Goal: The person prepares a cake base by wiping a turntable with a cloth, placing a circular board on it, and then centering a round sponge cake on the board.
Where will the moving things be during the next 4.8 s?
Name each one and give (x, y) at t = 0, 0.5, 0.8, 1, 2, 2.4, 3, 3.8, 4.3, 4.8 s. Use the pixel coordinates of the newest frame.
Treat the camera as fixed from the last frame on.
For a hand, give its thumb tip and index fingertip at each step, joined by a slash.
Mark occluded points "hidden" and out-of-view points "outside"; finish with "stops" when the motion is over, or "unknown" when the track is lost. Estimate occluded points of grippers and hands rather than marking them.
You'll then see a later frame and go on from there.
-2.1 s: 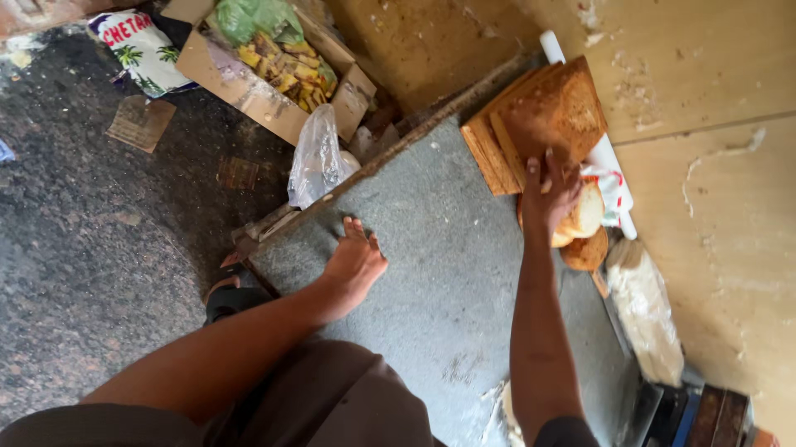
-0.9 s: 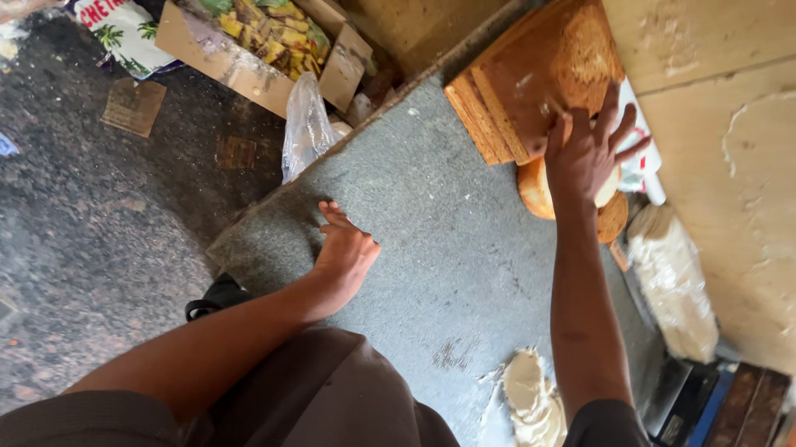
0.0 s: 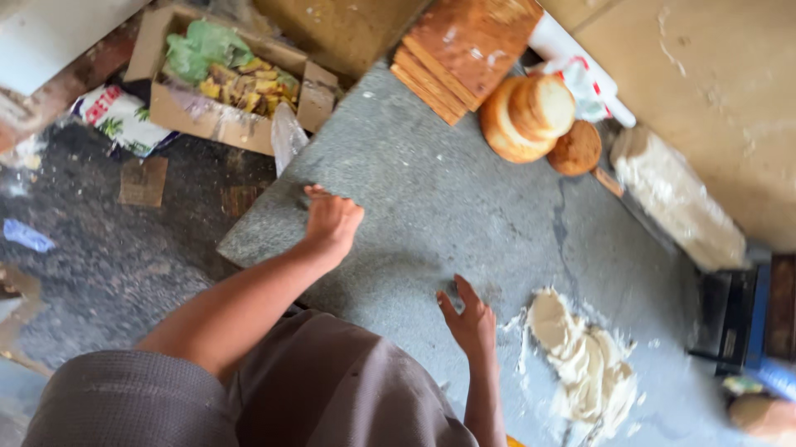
left hand: (332, 218)/(335, 220) (326, 237)/(331, 221) (333, 217)/(335, 215) (327, 219)/(327, 208) (214, 396)/(199, 357) outside outside (234, 192)/(240, 81) unknown
right hand: (441, 295)/(460, 277) (438, 299)/(454, 276) (433, 295)/(445, 271) (427, 300)/(450, 265) (416, 314)/(455, 281) (374, 310)/(398, 284) outside (360, 249)/(402, 203) outside unknown

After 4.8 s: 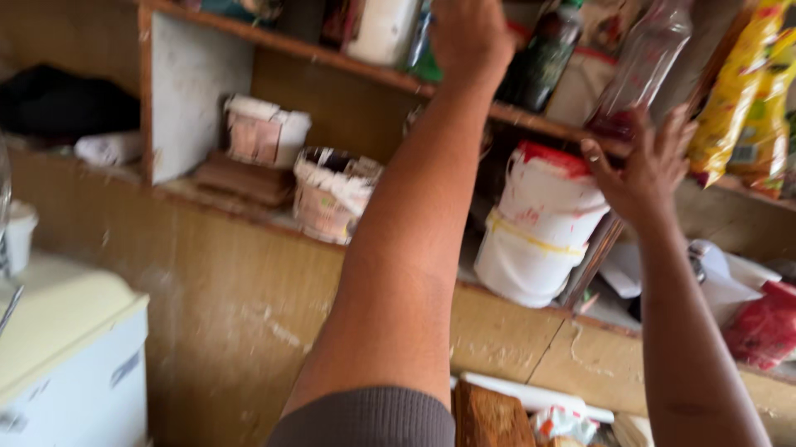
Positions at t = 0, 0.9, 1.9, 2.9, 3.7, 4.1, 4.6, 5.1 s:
grey cake turntable with green base: (430, 56) (480, 81) (470, 259) outside outside outside outside outside
right hand: (591, 151)/(638, 108) (595, 160)/(607, 135) (561, 244)/(567, 218) outside outside outside outside outside

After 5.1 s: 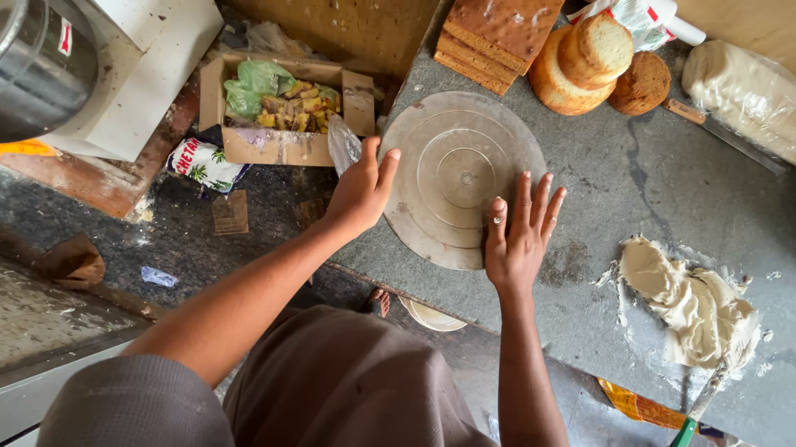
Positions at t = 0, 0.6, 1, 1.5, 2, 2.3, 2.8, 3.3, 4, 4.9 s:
grey cake turntable with green base: (464, 179) (461, 179) (478, 165) (520, 133) (519, 127) (519, 127) (519, 127) hidden hidden hidden
left hand: (396, 154)/(380, 143) (406, 113)/(400, 125) (420, 98)/(409, 107) (466, 87)/(445, 94) (479, 187)/(465, 203) (388, 218)/(391, 236) (137, 245)/(142, 249) (80, 330)/(68, 327) outside outside
right hand: (500, 203)/(528, 176) (506, 208)/(525, 185) (529, 177)/(559, 161) (573, 134)/(599, 114) (520, 69)/(544, 22) (448, 118)/(436, 64) (240, 285)/(222, 226) (68, 250)/(51, 211) outside outside

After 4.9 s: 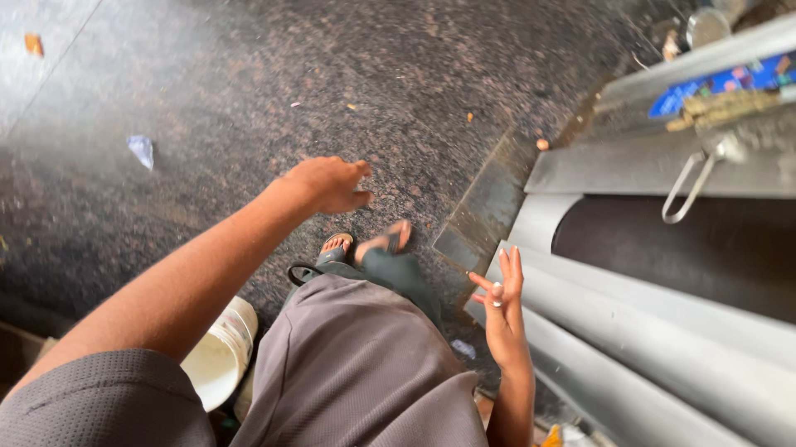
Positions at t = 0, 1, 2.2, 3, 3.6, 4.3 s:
left hand: (371, 200)/(367, 172) outside outside outside outside outside
right hand: (494, 286)/(517, 249) outside outside outside outside outside

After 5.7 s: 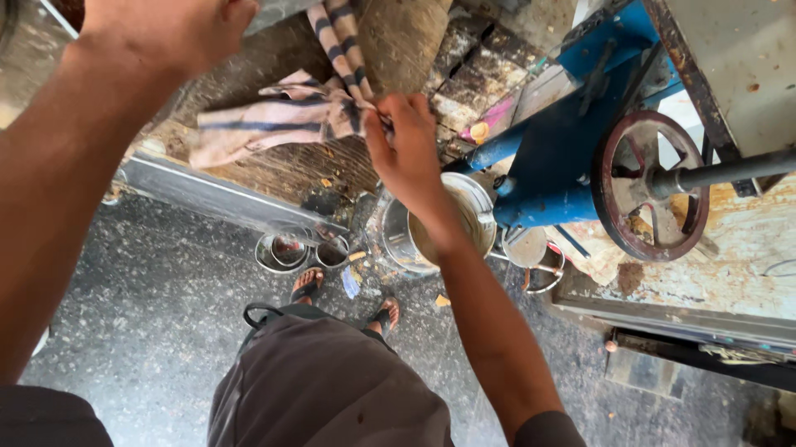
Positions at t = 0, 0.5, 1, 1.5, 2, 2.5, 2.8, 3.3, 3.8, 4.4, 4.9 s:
pink cloth with dark stripes: (317, 109) (383, 210) (453, 316) (462, 317) (554, 366) outside outside outside outside (769, 361) hidden
rectangular metal baking tray: (267, 12) (209, 39) (146, 69) hidden hidden hidden hidden hidden hidden hidden hidden
right hand: (368, 118)/(375, 120) (440, 218)/(440, 219) (519, 282)/(526, 279) (512, 330)/(517, 316) (554, 398)/(566, 383) outside outside outside outside outside (772, 425)/outside

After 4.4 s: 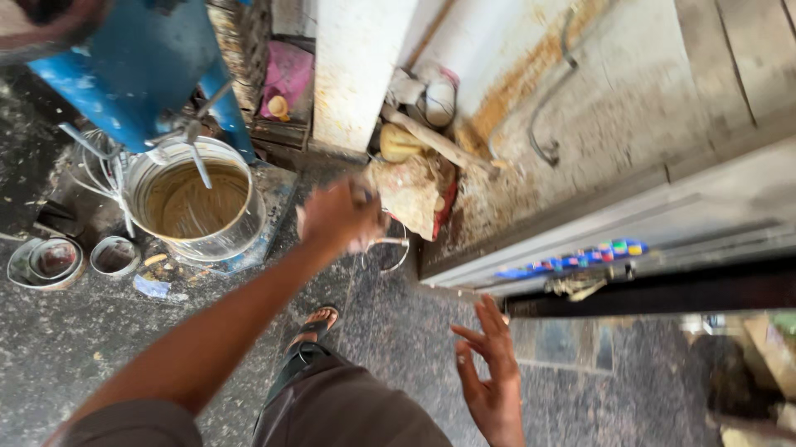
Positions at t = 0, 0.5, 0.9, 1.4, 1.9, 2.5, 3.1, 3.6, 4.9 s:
left hand: (386, 198)/(366, 197) outside (406, 329)/(480, 341) outside outside outside outside outside outside
right hand: (459, 347)/(474, 308) (431, 312)/(459, 276) (463, 369)/(503, 337) outside outside outside outside outside outside

